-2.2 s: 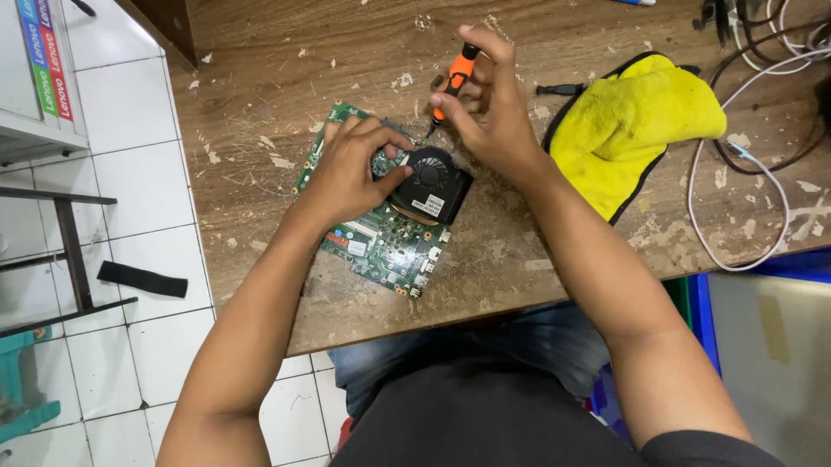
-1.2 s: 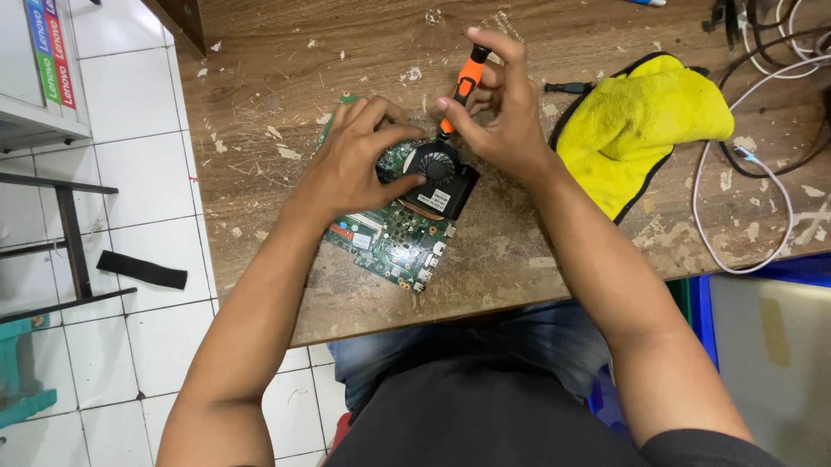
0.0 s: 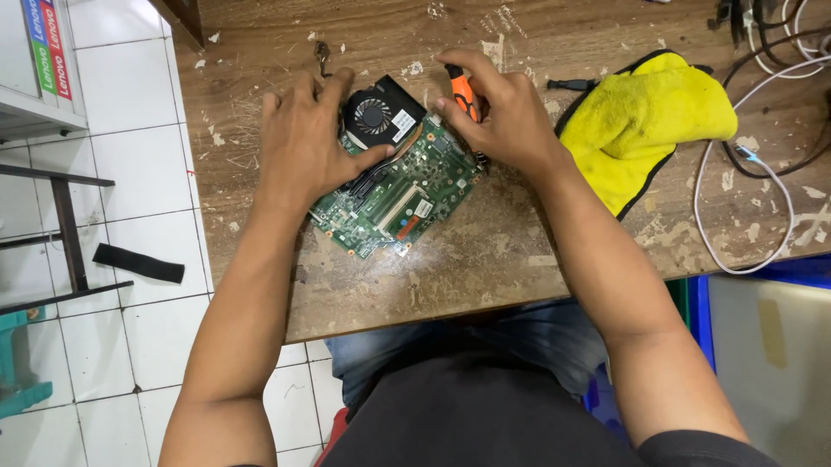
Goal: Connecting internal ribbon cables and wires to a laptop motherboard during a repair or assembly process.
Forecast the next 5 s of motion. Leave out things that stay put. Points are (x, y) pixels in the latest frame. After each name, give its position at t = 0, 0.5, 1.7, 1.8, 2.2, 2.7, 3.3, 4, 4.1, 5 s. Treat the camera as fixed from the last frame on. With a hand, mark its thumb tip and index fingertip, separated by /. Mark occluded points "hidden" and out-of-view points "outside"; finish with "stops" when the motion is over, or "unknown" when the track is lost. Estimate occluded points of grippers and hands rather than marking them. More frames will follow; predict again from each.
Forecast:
green laptop motherboard with black fan: (386, 173) (377, 163) (392, 139) (394, 140) (393, 143) (398, 142) (396, 140) (388, 144) stops
yellow toothbrush: hidden hidden (525, 114) (525, 114) (504, 128) (503, 186) stops
small black brush: (571, 84) (571, 84) (571, 84) (571, 84) (571, 84) (553, 85) (520, 102) (441, 121) (441, 129) (444, 149)
left hand: (397, 153)/(348, 71) (385, 136)/(309, 75) (433, 172)/(425, 149) (432, 170)/(429, 151) (425, 157)/(427, 144) (438, 182)/(435, 158) (442, 176)/(436, 141) (433, 179)/(419, 120) stops
right hand: (439, 103)/(439, 63) (448, 101)/(452, 71) (565, 85)/(566, 57) (546, 79)/(558, 68) (494, 114)/(519, 118) (572, 89)/(569, 67) (537, 112)/(532, 101) (436, 127)/(435, 123) (435, 136)/(429, 132) (439, 164)/(441, 163)

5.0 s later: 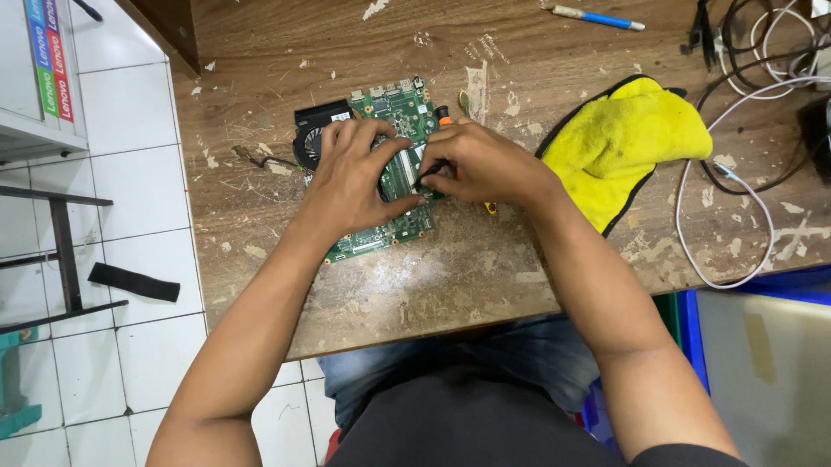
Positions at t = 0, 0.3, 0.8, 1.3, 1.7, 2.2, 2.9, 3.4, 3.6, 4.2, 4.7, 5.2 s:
small black brush: (432, 170) (429, 154) (426, 144) (431, 148) (432, 160) (432, 173) (437, 185) (436, 190) (433, 199) (438, 166) (454, 120) (456, 115)
left hand: (419, 202)/(408, 149) (419, 202)/(408, 148) (420, 201)/(406, 149) (419, 202)/(406, 148) (421, 202)/(408, 147) (405, 185)/(407, 147) (410, 182)/(407, 149) (414, 198)/(408, 149) (414, 202)/(408, 149) (417, 185)/(406, 140) (417, 194)/(411, 135) (423, 200)/(422, 169)
right hand: (427, 184)/(429, 183) (421, 164)/(422, 160) (418, 152)/(413, 147) (423, 157)/(420, 151) (426, 170)/(421, 164) (429, 187)/(426, 187) (437, 202)/(427, 203) (430, 203)/(422, 204) (427, 215)/(417, 216) (432, 180)/(421, 179) (441, 128)/(439, 122) (442, 123)/(441, 120)

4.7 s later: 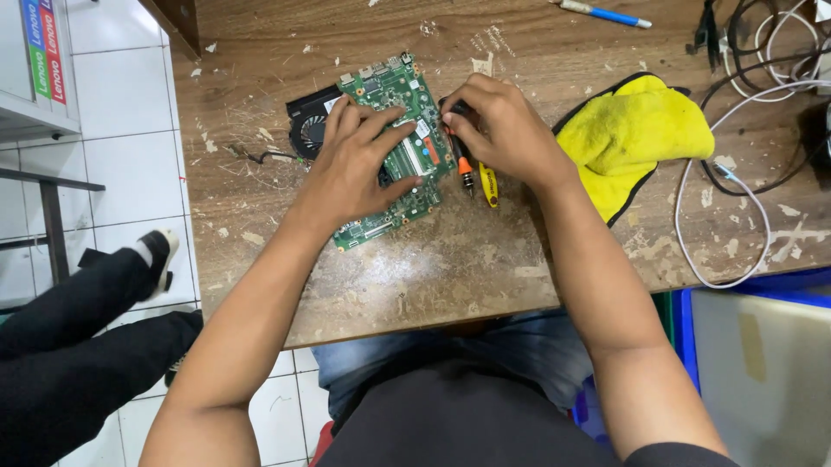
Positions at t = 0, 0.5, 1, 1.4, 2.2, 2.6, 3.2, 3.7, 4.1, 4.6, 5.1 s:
green laptop motherboard with black fan: (375, 152) (369, 167) (360, 169) stops
small black brush: (460, 110) (462, 105) (432, 133) (431, 137) (427, 144) (426, 164) (407, 159) (417, 151) (421, 153) (432, 156) (421, 153)
left hand: (419, 185)/(416, 124) (425, 191)/(426, 160) (416, 176)/(414, 166) (402, 164)/(404, 153) (381, 157)/(400, 149) stops
right hand: (446, 118)/(444, 112) (447, 112)/(447, 109) (421, 141)/(420, 135) (419, 144)/(420, 141) (411, 154)/(412, 153) (421, 177)/(418, 178) (395, 166)/(402, 169) (411, 160)/(421, 160) (416, 161)/(424, 161) (422, 168)/(421, 171) (406, 161)/(406, 161)

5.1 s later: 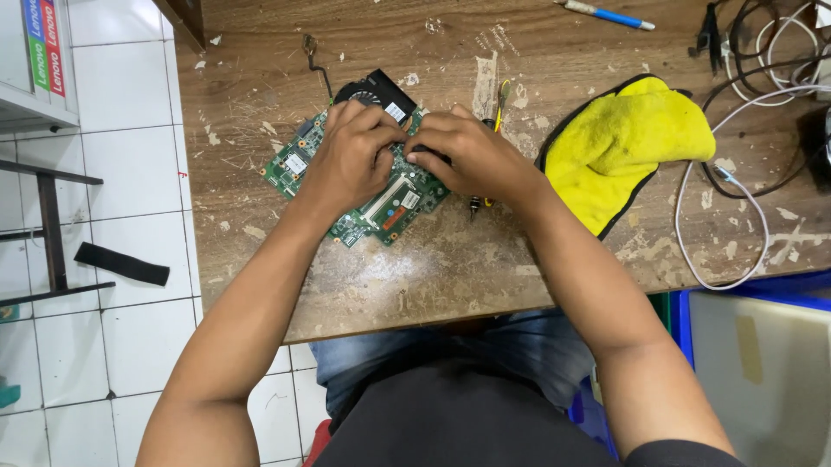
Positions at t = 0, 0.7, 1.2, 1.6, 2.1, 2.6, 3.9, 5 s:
small black brush: (425, 150) (433, 158) (440, 146) (428, 149) (411, 133) (405, 150) (403, 134) (409, 129)
left hand: (383, 151)/(401, 147) (383, 150)/(404, 147) (382, 151)/(404, 147) (381, 149)/(405, 142) (369, 141)/(407, 118) stops
right hand: (409, 158)/(410, 158) (423, 169)/(418, 168) (428, 156)/(427, 158) (411, 160)/(407, 158) (409, 139)/(411, 134) (394, 156)/(392, 152) (402, 143)/(401, 140) (411, 136)/(411, 134)

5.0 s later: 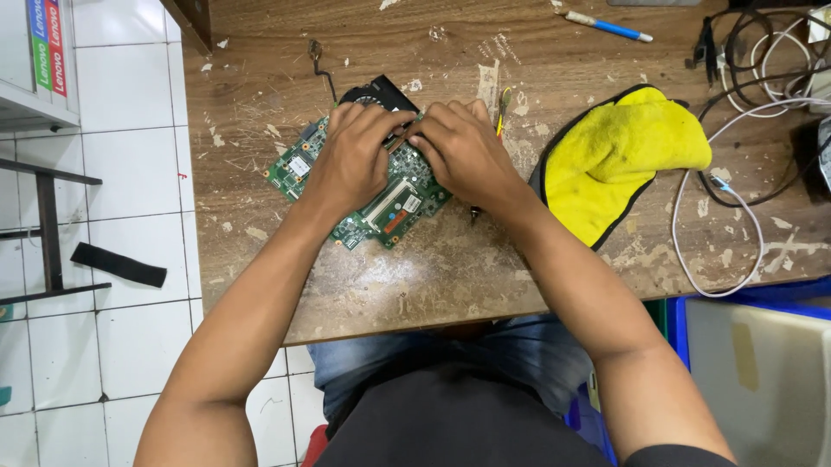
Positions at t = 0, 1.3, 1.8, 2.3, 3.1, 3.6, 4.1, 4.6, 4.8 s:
small black brush: (412, 134) (407, 156) (414, 147) (413, 152) (431, 148) (431, 162) (421, 152) stops
right hand: (413, 141)/(413, 139) (400, 161)/(408, 163) (409, 151)/(420, 155) (406, 157)/(419, 164) (412, 153)/(415, 153) (418, 173)/(430, 178) (415, 156)/(424, 160) (406, 167)/(411, 169) (411, 162)/(420, 164)

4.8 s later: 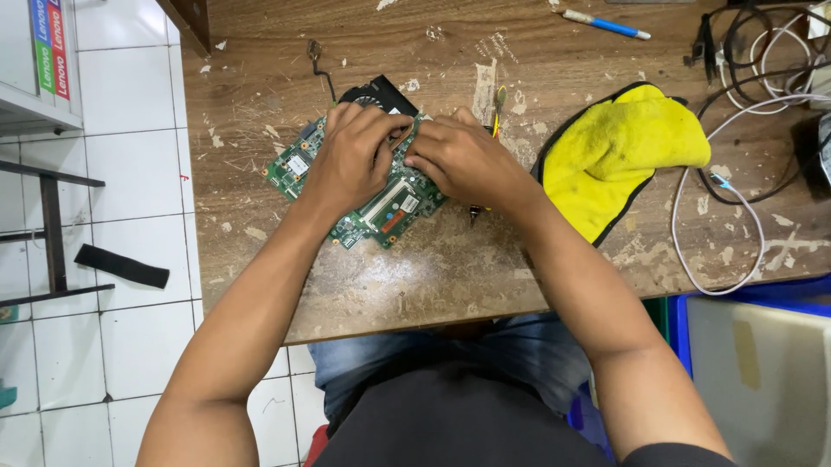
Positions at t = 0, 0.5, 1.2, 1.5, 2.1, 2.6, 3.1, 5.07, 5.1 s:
right hand: (408, 162)/(418, 164) (403, 166)/(410, 170) (408, 156)/(420, 157) (401, 171)/(409, 176) (401, 171)/(406, 176) (404, 159)/(411, 163) (408, 149)/(416, 151) (405, 164)/(414, 167) (404, 166)/(415, 168)

